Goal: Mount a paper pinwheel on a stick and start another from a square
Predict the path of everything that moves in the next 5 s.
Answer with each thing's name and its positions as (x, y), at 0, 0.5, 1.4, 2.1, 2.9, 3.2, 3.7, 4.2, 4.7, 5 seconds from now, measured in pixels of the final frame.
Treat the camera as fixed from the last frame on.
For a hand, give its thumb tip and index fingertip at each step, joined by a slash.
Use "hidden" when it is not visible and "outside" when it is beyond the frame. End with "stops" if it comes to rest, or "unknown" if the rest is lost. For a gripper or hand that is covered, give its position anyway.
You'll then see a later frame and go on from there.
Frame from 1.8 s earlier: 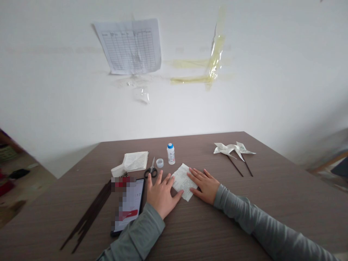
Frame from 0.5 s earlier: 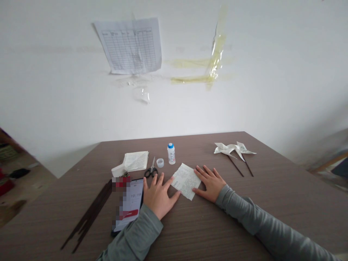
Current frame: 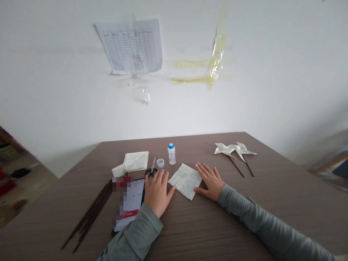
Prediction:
left hand: (170, 185)/(170, 174) (176, 191)/(178, 180) (171, 183)/(174, 189) (173, 181)/(179, 180) (181, 182)/(189, 177) (181, 182)/(188, 176) (181, 182)/(188, 177) (183, 179)/(188, 174) stops
right hand: (193, 189)/(191, 167) (195, 192)/(188, 178) (196, 177)/(195, 183) (195, 177)/(191, 177) (195, 179)/(191, 178) stops

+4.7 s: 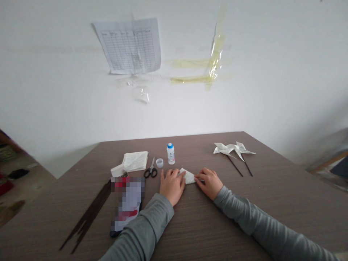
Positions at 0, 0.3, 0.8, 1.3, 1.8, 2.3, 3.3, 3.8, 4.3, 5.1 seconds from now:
left hand: (181, 179)/(187, 173) (182, 179)/(187, 173) (185, 182)/(187, 174) (184, 182)/(186, 173) (183, 182)/(186, 174) (184, 182)/(186, 174) (183, 182)/(186, 174) (183, 182)/(186, 174) (183, 183)/(186, 175) (174, 186)/(180, 178)
right hand: (195, 178)/(192, 179) (195, 178)/(192, 179) (192, 180)/(194, 179) (197, 181)/(197, 168) (206, 181)/(199, 167) (208, 176)/(199, 168) (199, 182)/(198, 171) (206, 181)/(198, 170) (191, 183)/(187, 175) (191, 183)/(187, 175)

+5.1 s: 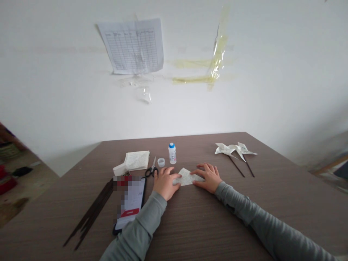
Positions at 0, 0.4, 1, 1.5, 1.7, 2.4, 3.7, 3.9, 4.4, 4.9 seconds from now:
left hand: (176, 185)/(181, 177) (170, 186)/(178, 179) (162, 189)/(170, 171) (176, 183)/(180, 176) (181, 183)/(182, 177) (173, 184)/(176, 172) (169, 184)/(180, 174) (179, 183)/(183, 176) (184, 183)/(183, 177) (176, 186)/(180, 174)

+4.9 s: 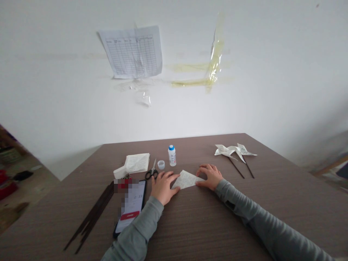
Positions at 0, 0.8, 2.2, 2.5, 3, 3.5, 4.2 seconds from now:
left hand: (176, 188)/(180, 176) (167, 187)/(172, 177) (171, 186)/(176, 178) (171, 184)/(175, 180) (172, 181)/(175, 181) (170, 183)/(174, 183) (169, 184)/(175, 184)
right hand: (197, 185)/(195, 177) (208, 181)/(197, 177) (199, 180)/(196, 179) stops

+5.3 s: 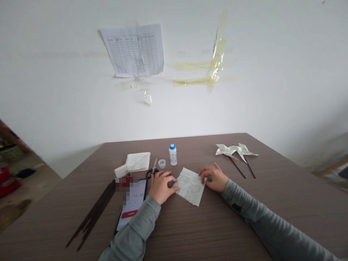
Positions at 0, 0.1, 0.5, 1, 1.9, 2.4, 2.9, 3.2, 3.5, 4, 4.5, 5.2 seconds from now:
square of printed paper: (190, 186) (190, 185) (191, 186) (189, 181) (189, 183) (189, 183) (187, 177) stops
left hand: (176, 189)/(177, 183) (176, 189)/(177, 183) (176, 186)/(178, 180) (180, 189)/(182, 177) (184, 199)/(184, 180) (184, 197)/(184, 181) (179, 187)/(182, 185) (177, 182)/(180, 186) (176, 181)/(180, 185) (174, 181)/(182, 175) (176, 182)/(181, 183) (176, 182)/(180, 185)
right hand: (206, 184)/(201, 186) (203, 182)/(199, 184) (203, 183)/(190, 179) (196, 186)/(192, 180) (197, 194)/(190, 182) (196, 193)/(193, 185) (194, 180)/(196, 185) (194, 183)/(195, 183) (194, 175)/(199, 182) (196, 176)/(196, 178) (198, 177)/(192, 178) (197, 176)/(192, 175)

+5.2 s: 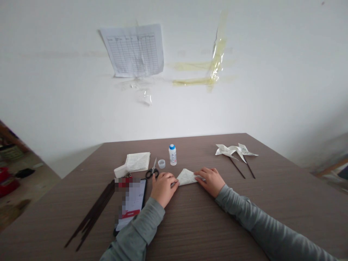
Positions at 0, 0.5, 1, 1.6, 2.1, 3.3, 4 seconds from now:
left hand: (175, 183)/(180, 185) (175, 183)/(179, 187) (174, 182)/(179, 185) (171, 182)/(177, 183) (165, 178)/(172, 177) (176, 182)/(179, 182) (178, 182)/(180, 181)
right hand: (196, 176)/(191, 175) (196, 178)/(191, 177) (195, 177)/(190, 176) (194, 179)/(191, 177) (194, 178)/(190, 176) (193, 179)/(191, 176) (191, 182)/(192, 168)

